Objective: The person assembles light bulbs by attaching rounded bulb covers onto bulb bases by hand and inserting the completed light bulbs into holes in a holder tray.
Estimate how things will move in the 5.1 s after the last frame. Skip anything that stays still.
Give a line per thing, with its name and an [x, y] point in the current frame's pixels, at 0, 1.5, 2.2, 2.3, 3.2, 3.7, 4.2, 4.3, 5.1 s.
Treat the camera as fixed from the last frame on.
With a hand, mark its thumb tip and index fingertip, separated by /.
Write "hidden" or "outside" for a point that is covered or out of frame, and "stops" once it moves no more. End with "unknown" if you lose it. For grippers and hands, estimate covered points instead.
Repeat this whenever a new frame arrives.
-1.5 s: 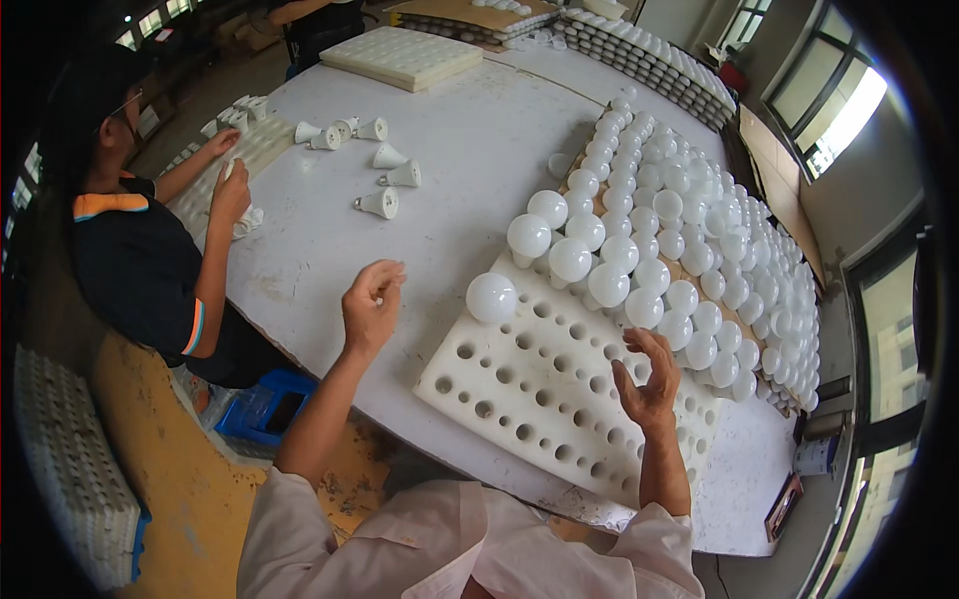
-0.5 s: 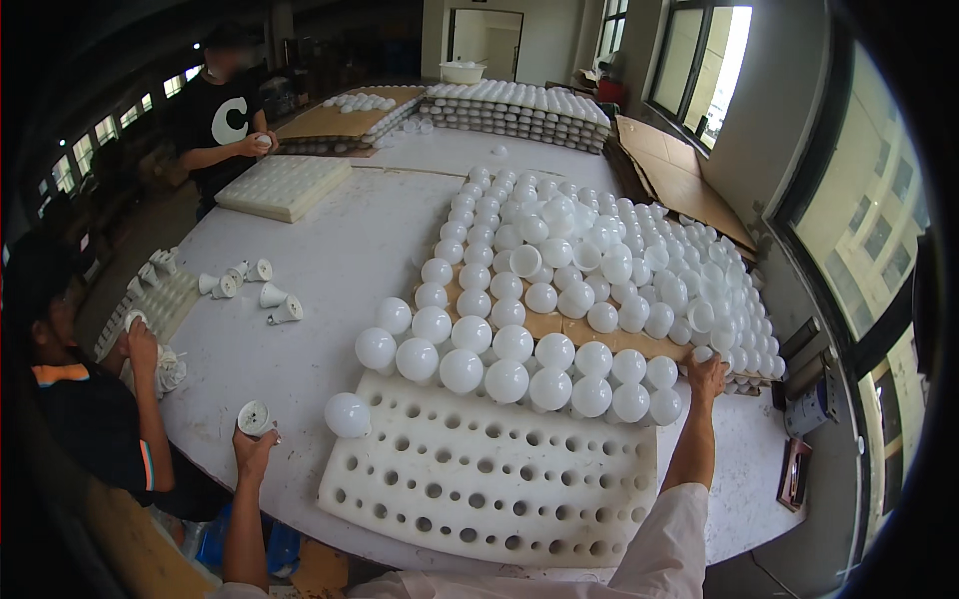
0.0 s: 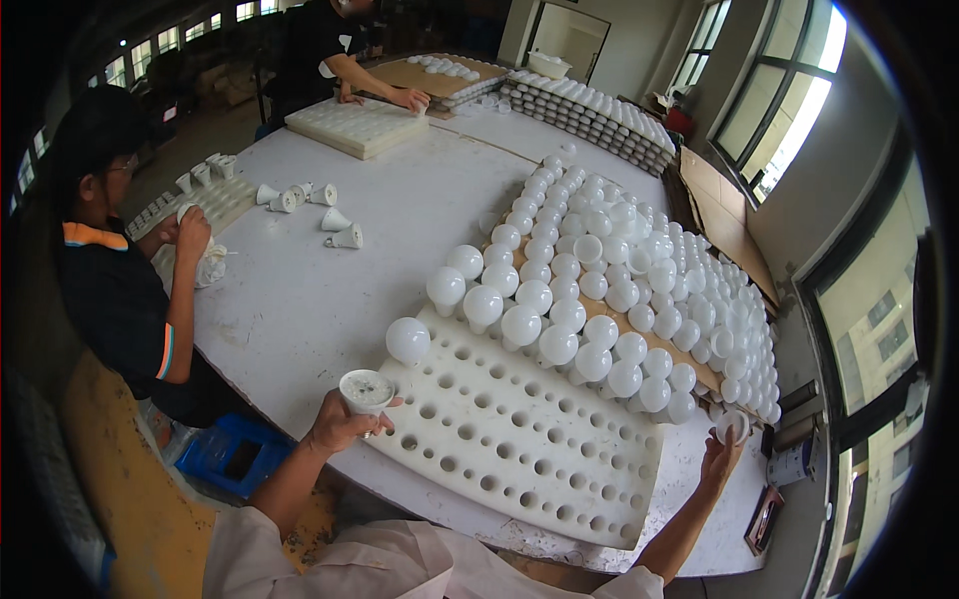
white bulb base: [366, 394] [465, 458] [462, 462] [460, 459] [446, 430] [454, 422] hidden hidden hidden
white bulb base: [346, 238] [346, 238] [346, 238] [346, 238] [346, 238] [346, 238] [346, 238] [346, 238] [368, 255]
round white bulb cover: [733, 427] [493, 463] [482, 473] [477, 476] [476, 432] [486, 418] [441, 356] stops
left hand: [374, 422]/[385, 394] [467, 489]/[467, 465] [484, 480]/[473, 464] [481, 484]/[471, 470] [471, 440]/[470, 447] [468, 438]/[476, 433] [419, 428]/[429, 412] [350, 347]/[351, 331] [355, 271]/[354, 247]
right hand: [732, 427]/[738, 416] [479, 494]/[490, 433] [472, 479]/[471, 445] [468, 481]/[465, 456] [463, 454]/[484, 407] [468, 450]/[494, 394] [453, 391]/[462, 329] [478, 402]/[486, 348] [628, 297]/[638, 278]

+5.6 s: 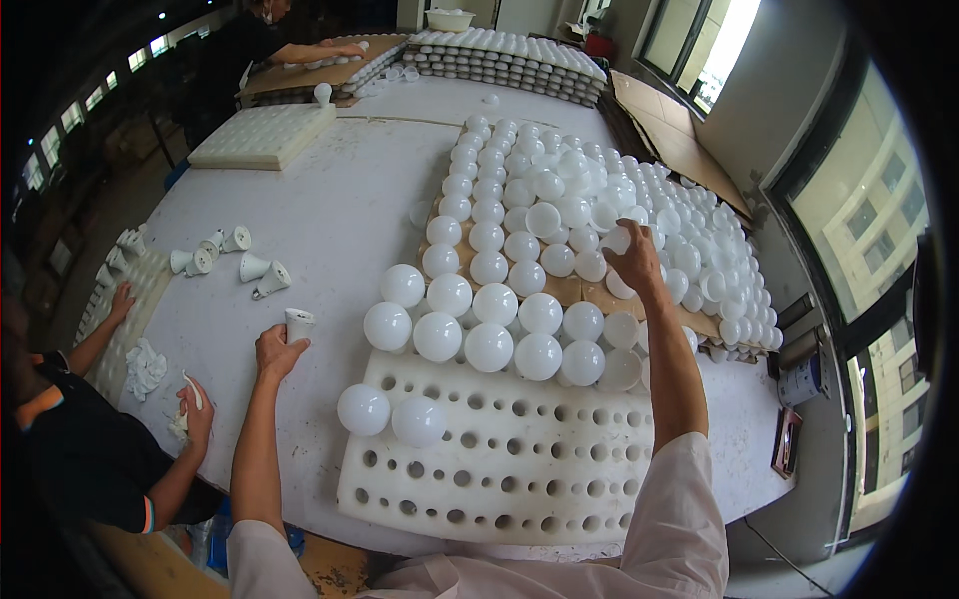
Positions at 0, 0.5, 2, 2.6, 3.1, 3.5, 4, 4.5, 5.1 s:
white bulb base: [298, 323] [385, 488] [473, 510] [470, 497] hidden hidden hidden hidden hidden
round white bulb cover: [617, 240] [567, 437] [497, 512] [502, 486] [477, 430] stops
round white bulb cover: hidden hidden hidden hidden hidden hidden [741, 333] [729, 306] [733, 303]
left hand: [300, 349]/[288, 333] [394, 516]/[402, 479] [490, 532]/[478, 503] [490, 508]/[482, 501] [483, 495]/[481, 474] [464, 500]/[467, 484] [447, 506]/[453, 492] [458, 498]/[461, 480] [449, 508]/[453, 492]
right hand: [606, 255]/[624, 224] [557, 470]/[564, 396] [486, 523]/[474, 497] [493, 507]/[493, 460] [491, 441]/[496, 382] [617, 380]/[636, 348] [727, 335]/[755, 328] [724, 304]/[748, 290] [719, 307]/[748, 293]

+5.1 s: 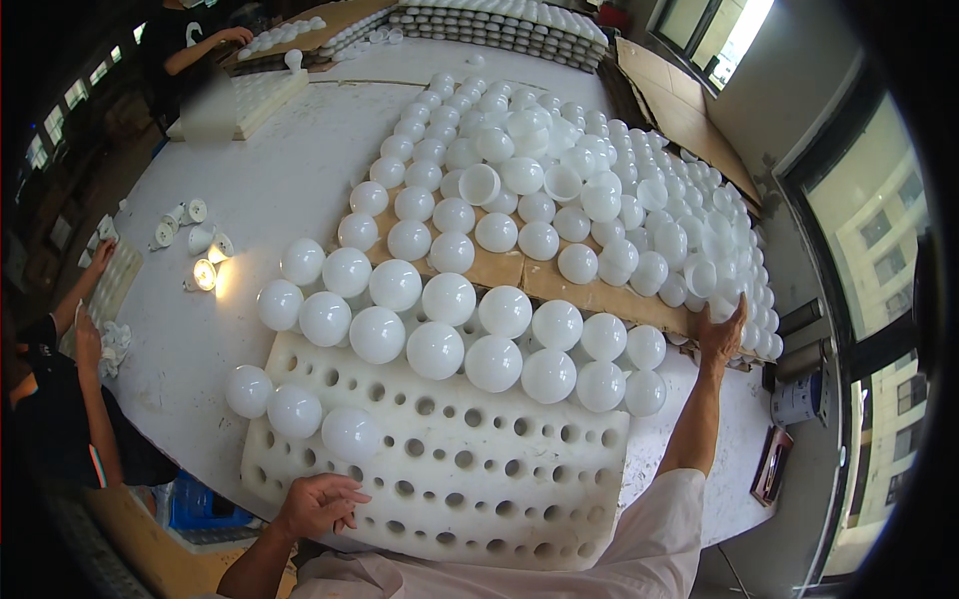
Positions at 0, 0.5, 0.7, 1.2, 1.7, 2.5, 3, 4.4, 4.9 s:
white bulb base: [202, 276] [202, 276] [202, 276] [202, 276] [195, 306] [196, 350] [198, 396] [206, 428] [213, 426]
round white bulb cover: [724, 304] [686, 248] [602, 225] hidden hidden hidden hidden hidden hidden
round white bulb cover: hidden hidden hidden [704, 363] [696, 388] [675, 442] [581, 440] stops
left hand: [346, 504]/[355, 488] [343, 506]/[352, 491] [349, 504]/[358, 488] [337, 525]/[346, 501] [184, 327]/[182, 292] [193, 357]/[204, 340] [192, 412]/[209, 381] [196, 454]/[226, 414] [203, 452]/[230, 413]
right hand: [707, 307]/[744, 294] [672, 272]/[705, 235] [617, 259]/[619, 208] [696, 359]/[709, 346] [650, 437]/[662, 425] [679, 454]/[689, 412] [580, 452]/[594, 406] [574, 458]/[590, 409] [572, 458]/[589, 408]

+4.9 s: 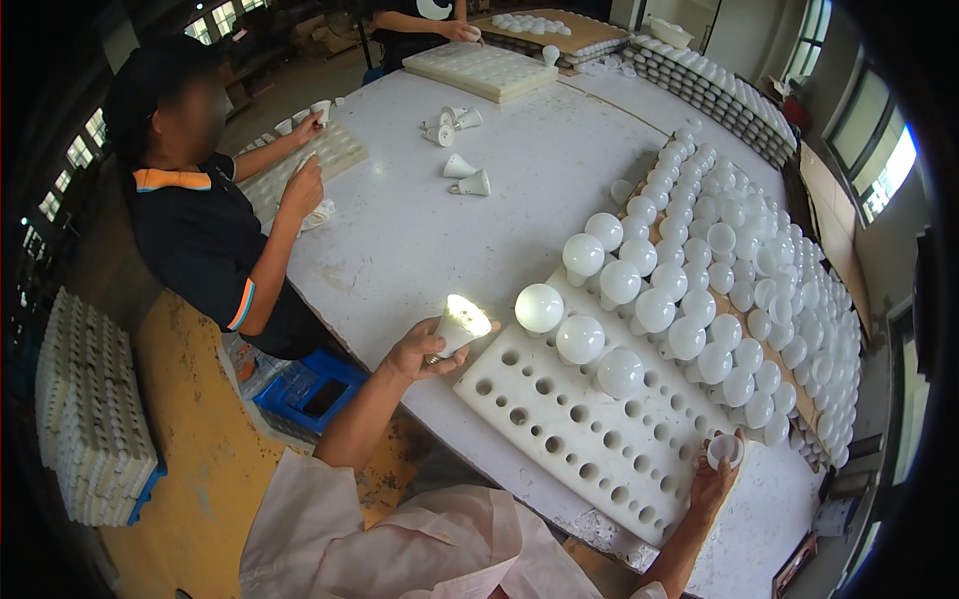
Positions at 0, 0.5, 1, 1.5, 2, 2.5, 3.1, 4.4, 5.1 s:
white bulb base: [458, 325] [462, 340] [569, 442] [572, 451] [574, 453] [562, 465] [569, 449] hidden hidden
white bulb base: hidden hidden hidden hidden hidden hidden [406, 230] [406, 230] [505, 200]
round white bulb cover: [725, 451] [726, 454] [627, 463] [607, 467] [604, 468] [581, 476] [596, 460] [654, 402] [654, 402]
round white bulb cover: hidden hidden hidden hidden hidden hidden hidden [785, 327] [711, 482]
left hand: [440, 344]/[476, 322] [439, 361]/[485, 335] [554, 463]/[561, 454] [561, 472]/[567, 463] [565, 476]/[567, 464] [560, 486]/[557, 473] [578, 462]/[569, 464] [470, 331]/[467, 315] [500, 220]/[491, 196]
right hand: [725, 457]/[737, 431] [728, 460]/[742, 433] [597, 492]/[632, 439] [576, 494]/[609, 442] [571, 495]/[604, 440] [554, 493]/[579, 442] [567, 472]/[601, 434] [777, 337]/[784, 322] [697, 494]/[724, 464]

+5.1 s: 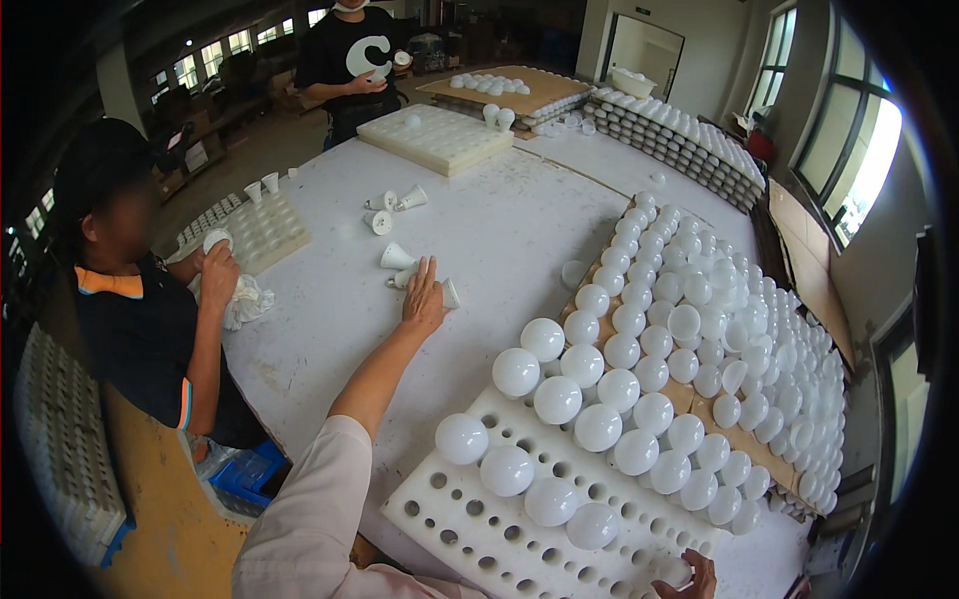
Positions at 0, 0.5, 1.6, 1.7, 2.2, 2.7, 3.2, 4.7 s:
white bulb base: [444, 295] [356, 404] outside outside outside outside outside hidden
round white bulb cover: [674, 572] [674, 560] outside outside outside outside outside [642, 533]
white foam tray with holes: [551, 517] [551, 517] [551, 517] [551, 517] [551, 517] [551, 517] [551, 517] [581, 507]
left hand: [445, 309]/[435, 284] [378, 402]/[375, 378] outside outside outside outside outside/[511, 598] [417, 493]/[416, 477]
right hand: [660, 585]/[689, 553] [654, 566]/[694, 540] unknown

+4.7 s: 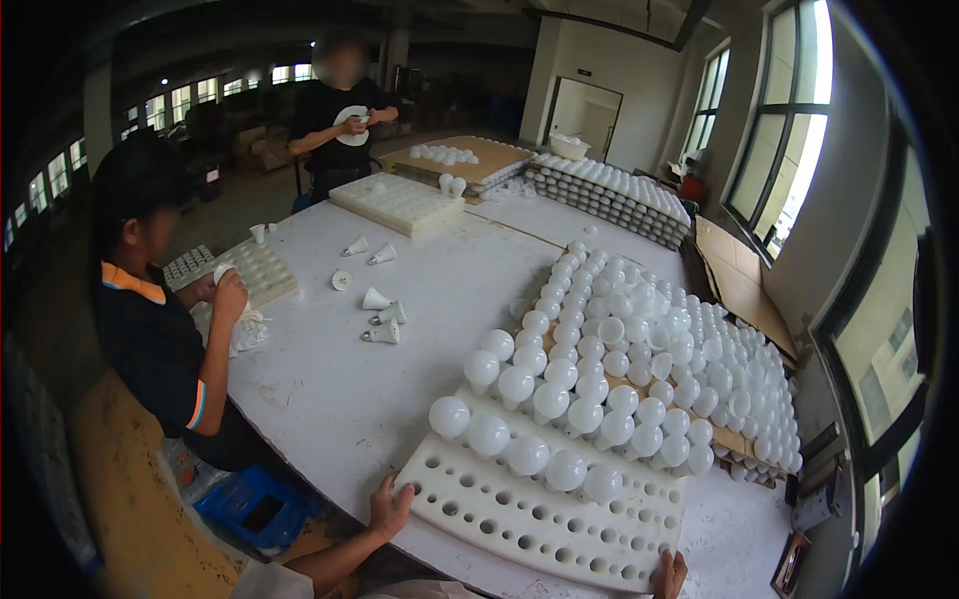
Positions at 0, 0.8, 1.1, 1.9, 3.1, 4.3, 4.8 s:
white bulb base: [382, 332] [382, 332] [382, 332] [392, 347] [505, 542] [497, 545] [492, 565]
round white bulb cover: hidden hidden hidden hidden [566, 553] [518, 560] [516, 575]
left hand: [403, 487]/[399, 477] [380, 479]/[391, 476] [389, 440]/[387, 426] [394, 363]/[379, 346] [494, 578]/[507, 552] [491, 575]/[488, 560] [508, 581]/[495, 572]
right hand: [658, 555]/[660, 550] [696, 479]/[706, 468] [673, 390]/[676, 350] [655, 533]/[681, 518] [557, 572]/[570, 530] [495, 584]/[508, 533] [494, 578]/[500, 558]

